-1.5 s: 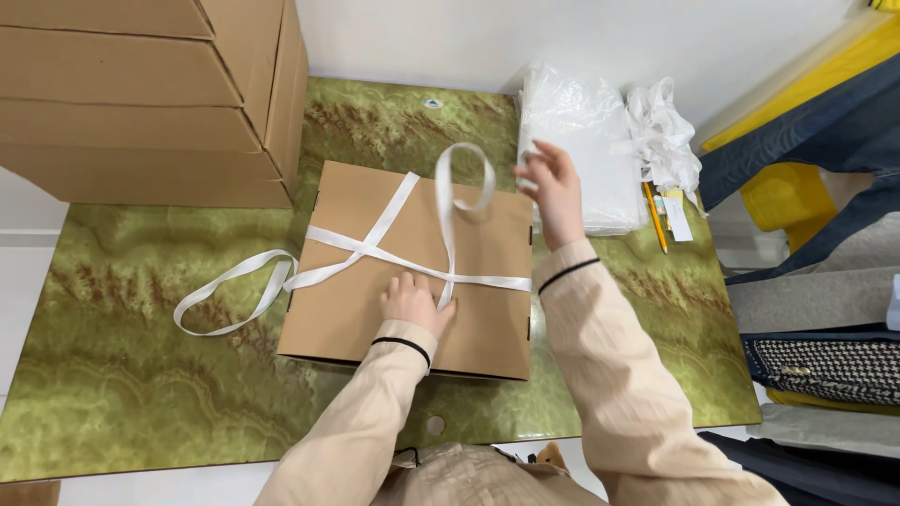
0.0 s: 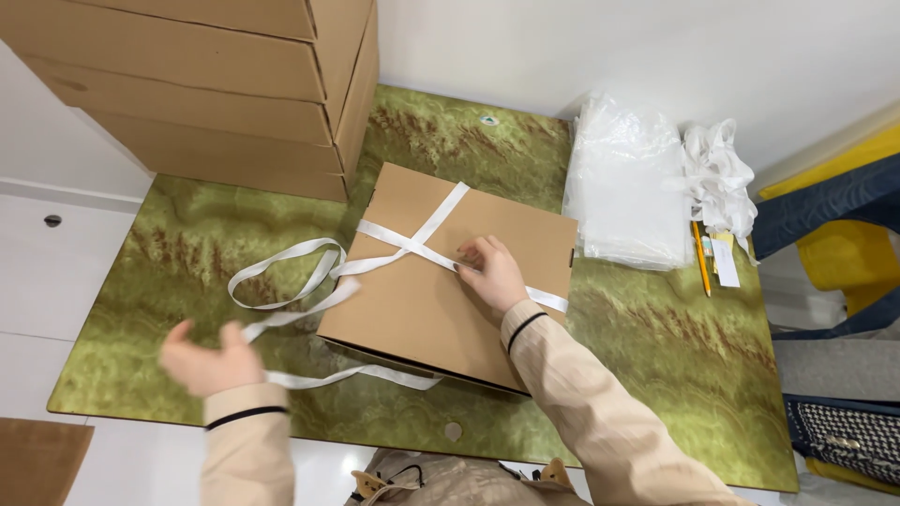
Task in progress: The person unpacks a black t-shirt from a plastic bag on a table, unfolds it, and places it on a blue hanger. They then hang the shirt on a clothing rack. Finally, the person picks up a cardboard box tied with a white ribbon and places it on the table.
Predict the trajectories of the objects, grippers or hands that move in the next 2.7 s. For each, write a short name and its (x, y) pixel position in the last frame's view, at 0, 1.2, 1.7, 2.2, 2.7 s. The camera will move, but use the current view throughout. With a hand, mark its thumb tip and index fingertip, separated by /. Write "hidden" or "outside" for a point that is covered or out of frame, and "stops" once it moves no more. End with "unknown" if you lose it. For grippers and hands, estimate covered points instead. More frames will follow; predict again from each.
white ribbon: (412, 246) (379, 226) (376, 221) (385, 228) (381, 216)
left hand: (228, 327)/(188, 327) (405, 263)/(382, 229) stops
right hand: (461, 268)/(461, 255) (509, 148)/(521, 130) (415, 212)/(415, 200) (582, 87)/(598, 88) (412, 210)/(410, 194)

